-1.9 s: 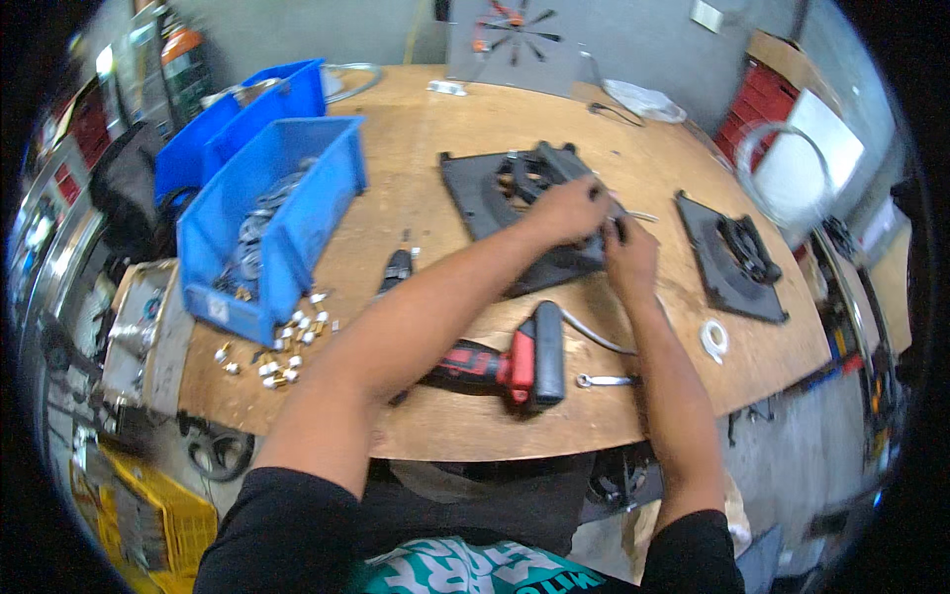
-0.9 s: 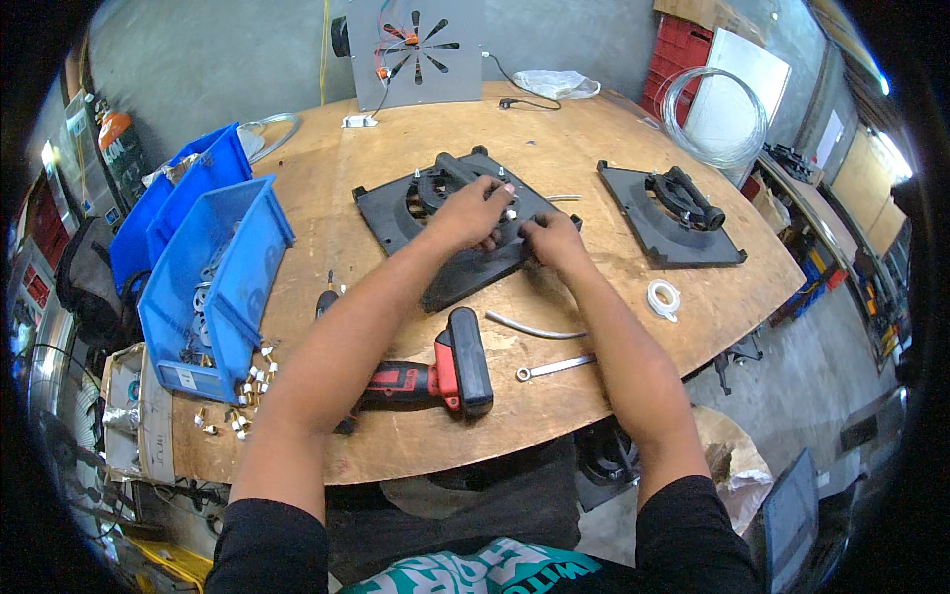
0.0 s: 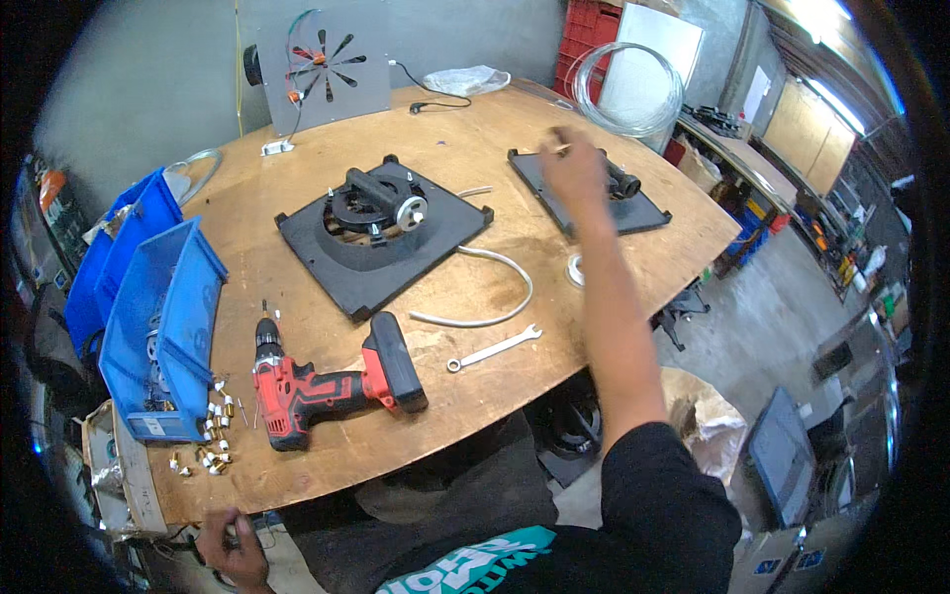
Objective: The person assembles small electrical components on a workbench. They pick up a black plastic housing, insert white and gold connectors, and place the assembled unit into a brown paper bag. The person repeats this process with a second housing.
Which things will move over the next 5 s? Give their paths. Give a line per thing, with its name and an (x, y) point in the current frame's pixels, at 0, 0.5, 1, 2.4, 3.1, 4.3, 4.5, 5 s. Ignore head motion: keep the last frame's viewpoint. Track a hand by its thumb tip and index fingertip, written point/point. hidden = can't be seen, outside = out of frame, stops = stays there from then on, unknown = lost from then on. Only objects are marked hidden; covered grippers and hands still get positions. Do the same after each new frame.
black square burner housing: (382, 233) (382, 233) (368, 236) (614, 447) (576, 416) (578, 425) stops
black square burner housing: (612, 196) (612, 196) (612, 196) (612, 196) (612, 196) (541, 191) (487, 205) (353, 249)
left hand: (242, 516)/(233, 510) (284, 529)/(276, 524) (252, 567)/(248, 561) (219, 548)/(213, 540) (198, 578)/(187, 572) (270, 551)/(266, 554) (274, 546)/(272, 548) (217, 512)/(206, 503)
right hand: (538, 153)/(553, 138) (586, 172)/(598, 158) (382, 201)/(384, 180) (637, 438)/(633, 409) (591, 405)/(596, 401) (566, 179)/(577, 178) (517, 185)/(523, 177) (365, 226)/(381, 201)

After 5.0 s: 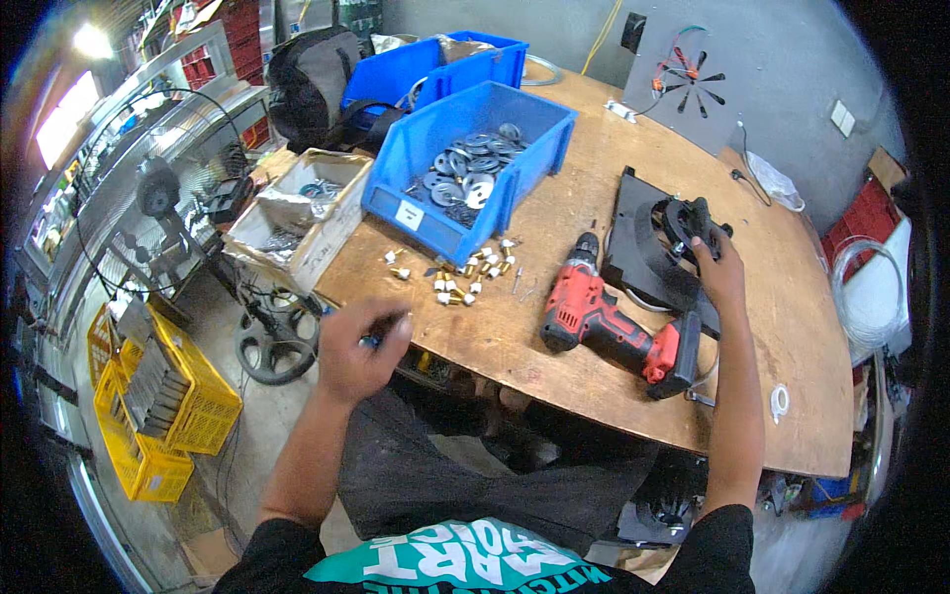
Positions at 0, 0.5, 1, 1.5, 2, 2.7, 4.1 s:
brass fitting with white tape: hidden (440, 296) (614, 279) (652, 269) (659, 264) hidden (760, 246)
left hand: (407, 329)/(400, 313) (445, 310)/(434, 287) (611, 295)/(601, 273) (583, 242)/(589, 224) (545, 224)/(552, 208) (630, 250)/(635, 209) (663, 246)/(692, 231)
right hand: (698, 241)/(711, 233) (712, 251)/(727, 234) (632, 313)/(640, 271) (661, 274)/(655, 268) (655, 273)/(656, 252) (661, 278)/(663, 260) (757, 246)/(758, 235)

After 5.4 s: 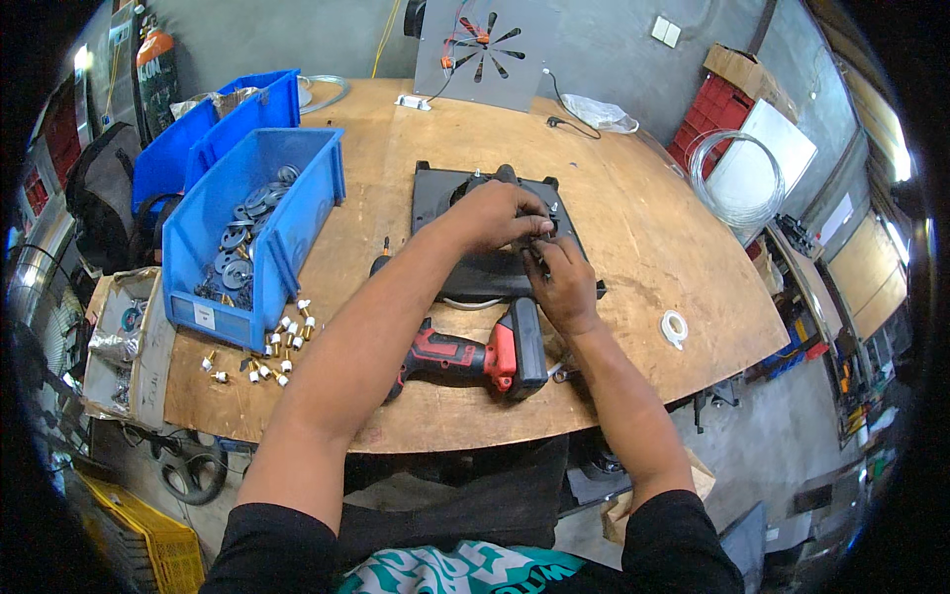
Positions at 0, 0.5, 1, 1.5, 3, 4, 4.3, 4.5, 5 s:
right hand: (528, 258)/(534, 244) (532, 260)/(529, 243) (532, 259)/(536, 241) (530, 248)/(547, 261) (525, 249)/(544, 252) stops

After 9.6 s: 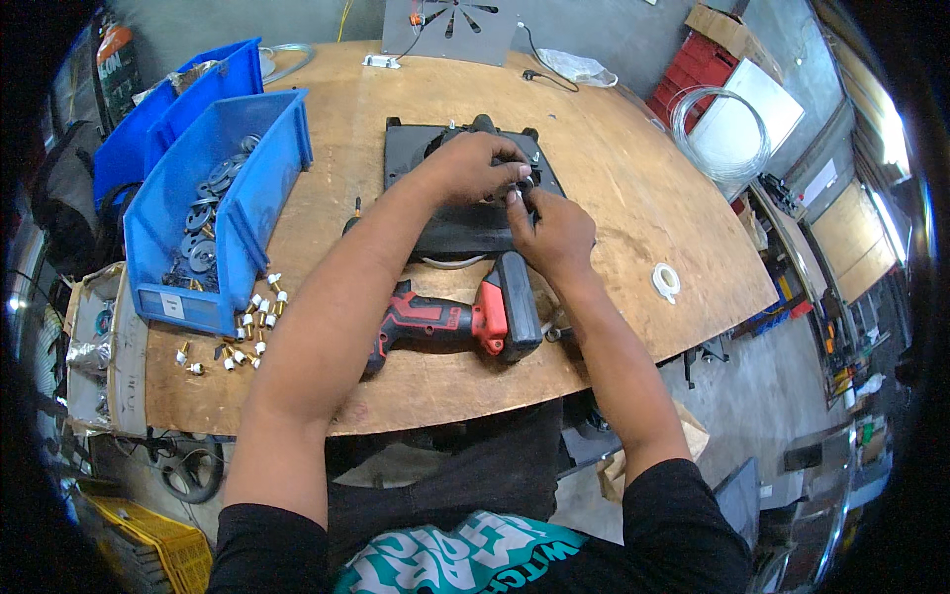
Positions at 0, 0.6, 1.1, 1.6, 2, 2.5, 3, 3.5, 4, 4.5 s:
right hand: (511, 198)/(527, 211) (533, 195)/(539, 208) (517, 202)/(511, 213) (522, 208)/(529, 204) (489, 230)/(496, 236) (514, 206)/(532, 200) (515, 195)/(528, 209) (512, 197)/(525, 207) stops

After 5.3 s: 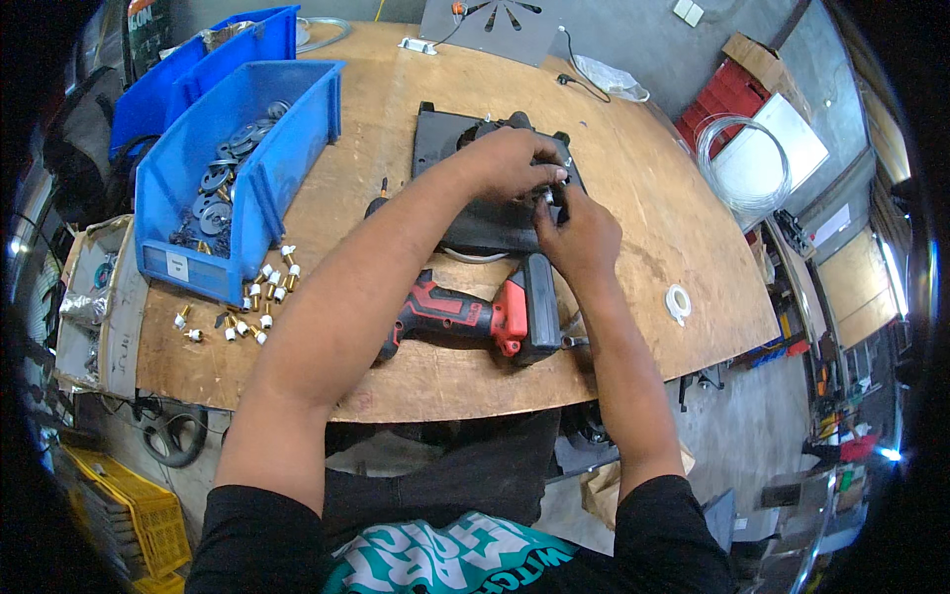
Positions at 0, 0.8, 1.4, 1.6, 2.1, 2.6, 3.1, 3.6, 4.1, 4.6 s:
black square burner housing: (497, 184) (497, 184) (497, 184) (497, 184) (497, 184) (497, 184) (497, 184) (497, 184) (494, 180) (618, 104)
brass fitting with white tape: (546, 195) (555, 187) (552, 189) (553, 187) (544, 192) (541, 193) (540, 192) (539, 193) (532, 195) (642, 145)
round metal air shutter disc: (549, 190) (554, 182) (555, 186) (555, 182) (545, 184) (542, 188) (543, 187) (541, 187) (531, 189) (645, 138)
left hand: (559, 179)/(552, 169) (568, 172)/(558, 160) (566, 171)/(556, 161) (565, 172)/(557, 160) (558, 171)/(546, 165) (554, 177)/(554, 169) (555, 178)/(553, 168) (552, 178)/(550, 170) (282, 372)/(284, 337) (200, 512)/(198, 504)
right hand: (543, 196)/(559, 207) (540, 194)/(558, 200) (542, 190)/(559, 195) (540, 192)/(557, 200) (536, 201)/(552, 201) (532, 201)/(545, 201) (530, 204)/(542, 200) (552, 202)/(564, 203) (506, 148)/(527, 125) (659, 80)/(688, 77)

